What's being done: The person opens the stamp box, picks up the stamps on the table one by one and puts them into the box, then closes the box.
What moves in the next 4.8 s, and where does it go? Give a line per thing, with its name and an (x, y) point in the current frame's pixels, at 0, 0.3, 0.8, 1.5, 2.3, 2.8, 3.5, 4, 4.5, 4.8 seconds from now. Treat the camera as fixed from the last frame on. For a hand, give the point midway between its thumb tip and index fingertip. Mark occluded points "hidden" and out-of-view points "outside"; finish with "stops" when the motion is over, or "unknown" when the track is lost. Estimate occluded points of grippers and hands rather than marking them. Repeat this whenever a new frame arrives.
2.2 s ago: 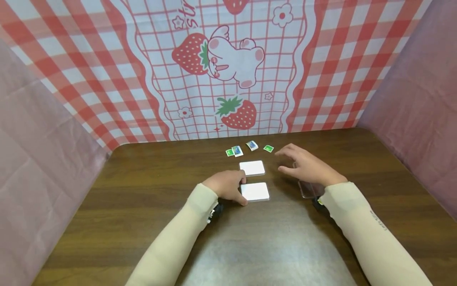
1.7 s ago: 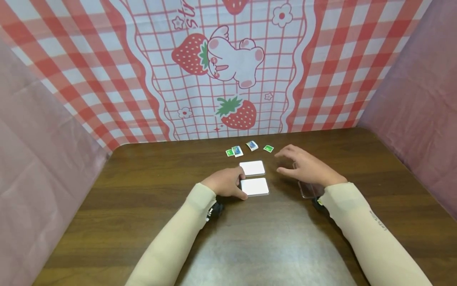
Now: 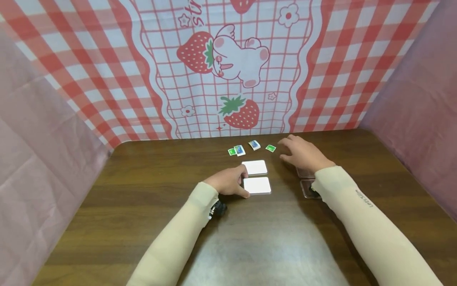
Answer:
small green stamp: (271, 148) (271, 148) (271, 150) (278, 153) (280, 154) (281, 154) (280, 157) (278, 158) stops
right hand: (283, 151) (281, 150) (275, 150) (282, 152) (283, 155) (284, 155) (284, 158) (282, 159) stops

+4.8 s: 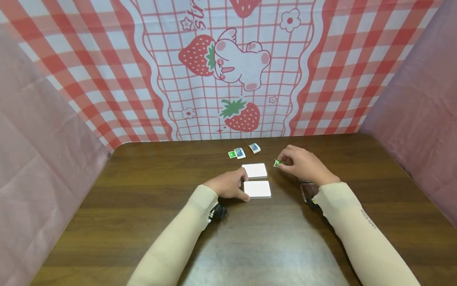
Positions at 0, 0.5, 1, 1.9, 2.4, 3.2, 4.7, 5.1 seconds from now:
small green stamp: (277, 164) (276, 165) (276, 167) (266, 179) (264, 186) stops
right hand: (281, 165) (280, 167) (280, 169) (270, 180) (268, 186) (267, 187) (272, 189) (274, 190)

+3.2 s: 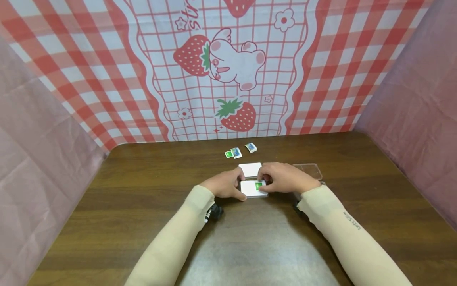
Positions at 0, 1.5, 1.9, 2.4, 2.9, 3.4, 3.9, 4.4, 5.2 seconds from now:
left hand: (250, 189) (249, 189) (250, 190) (247, 182) (233, 159) (234, 154) (235, 155) (235, 155) (236, 163)

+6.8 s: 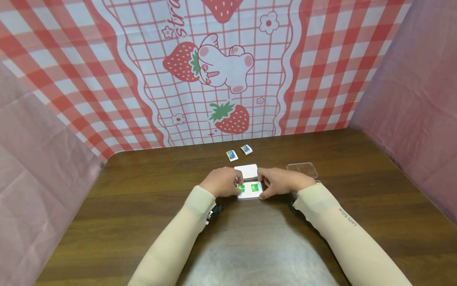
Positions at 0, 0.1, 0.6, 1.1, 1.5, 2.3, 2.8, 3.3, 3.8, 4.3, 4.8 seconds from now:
left hand: (244, 188) (244, 188) (245, 188) (245, 188) (244, 184) (237, 173) (241, 172) stops

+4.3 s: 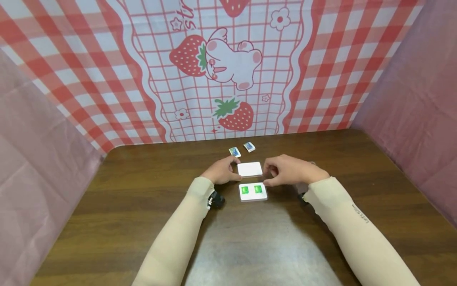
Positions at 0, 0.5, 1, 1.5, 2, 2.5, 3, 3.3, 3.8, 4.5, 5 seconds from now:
blue picture stamp with white border: (249, 147) (249, 147) (248, 147) (259, 154) (261, 155) (264, 156) (266, 158) (267, 159) (265, 156) (263, 158) (260, 162)
right hand: (269, 178) (266, 154) (256, 149) (265, 156) (263, 156) (265, 157) (267, 160) (268, 161) (266, 158) (265, 160) (262, 164)

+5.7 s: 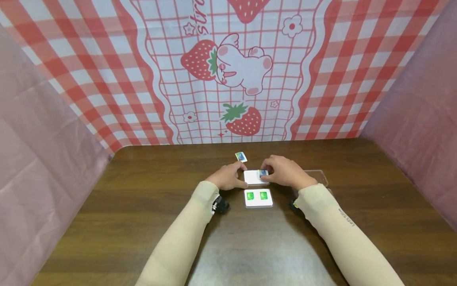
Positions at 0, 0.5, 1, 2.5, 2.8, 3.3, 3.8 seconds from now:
left hand: (252, 177) (252, 177) (252, 176) (252, 176) (249, 173) (244, 156) (245, 155)

